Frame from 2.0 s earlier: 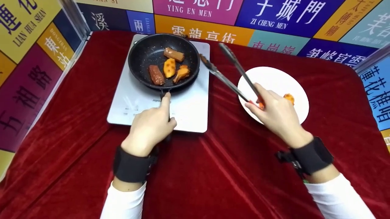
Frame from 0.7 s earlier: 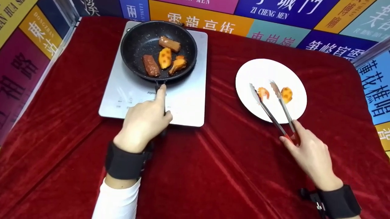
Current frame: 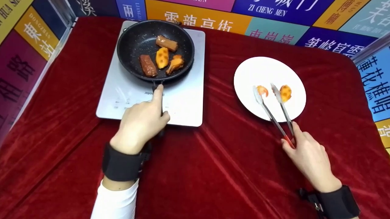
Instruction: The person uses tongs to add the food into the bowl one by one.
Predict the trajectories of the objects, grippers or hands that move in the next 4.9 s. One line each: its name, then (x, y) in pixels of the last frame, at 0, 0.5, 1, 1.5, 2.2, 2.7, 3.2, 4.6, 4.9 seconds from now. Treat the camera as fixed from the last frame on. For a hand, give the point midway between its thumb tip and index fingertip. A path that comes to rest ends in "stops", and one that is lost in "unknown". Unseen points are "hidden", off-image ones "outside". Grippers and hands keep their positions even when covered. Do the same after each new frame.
metal tongs with red handles: (283, 121) (279, 121) (283, 119) (284, 115) (272, 92) (230, 74) (196, 66) (168, 74) (164, 74)
orange and white shrimp: (263, 91) (269, 98) (273, 97) (273, 93) (260, 60) (213, 40) (176, 33) (154, 56) (154, 56)
right hand: (291, 129) (287, 129) (290, 128) (291, 123) (281, 102) (240, 83) (207, 74) (180, 80) (179, 80)

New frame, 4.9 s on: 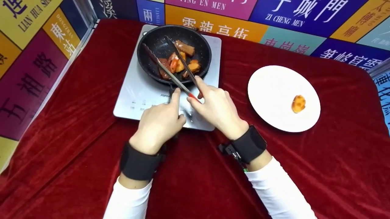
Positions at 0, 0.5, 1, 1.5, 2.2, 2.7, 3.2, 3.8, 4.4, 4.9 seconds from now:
metal tongs with red handles: (182, 78) (195, 81) (213, 84) (244, 93) (293, 113) (311, 131) (313, 136) (305, 132) (305, 130) (305, 124)
right hand: (196, 85) (206, 87) (224, 91) (255, 102) (299, 120) (315, 135) (318, 140) (307, 138) (307, 136) (308, 131)

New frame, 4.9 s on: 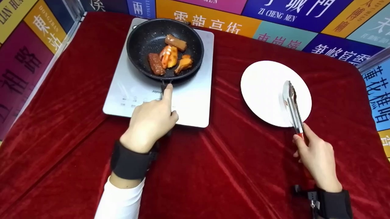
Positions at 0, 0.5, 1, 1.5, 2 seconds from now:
metal tongs with red handles: (297, 119) (283, 101) (247, 74) (200, 60) hidden
yellow grilled chicken wing: (292, 92) (274, 70) (234, 41) (180, 26) hidden
right hand: (300, 125) (288, 107) (253, 83) (209, 69) unknown

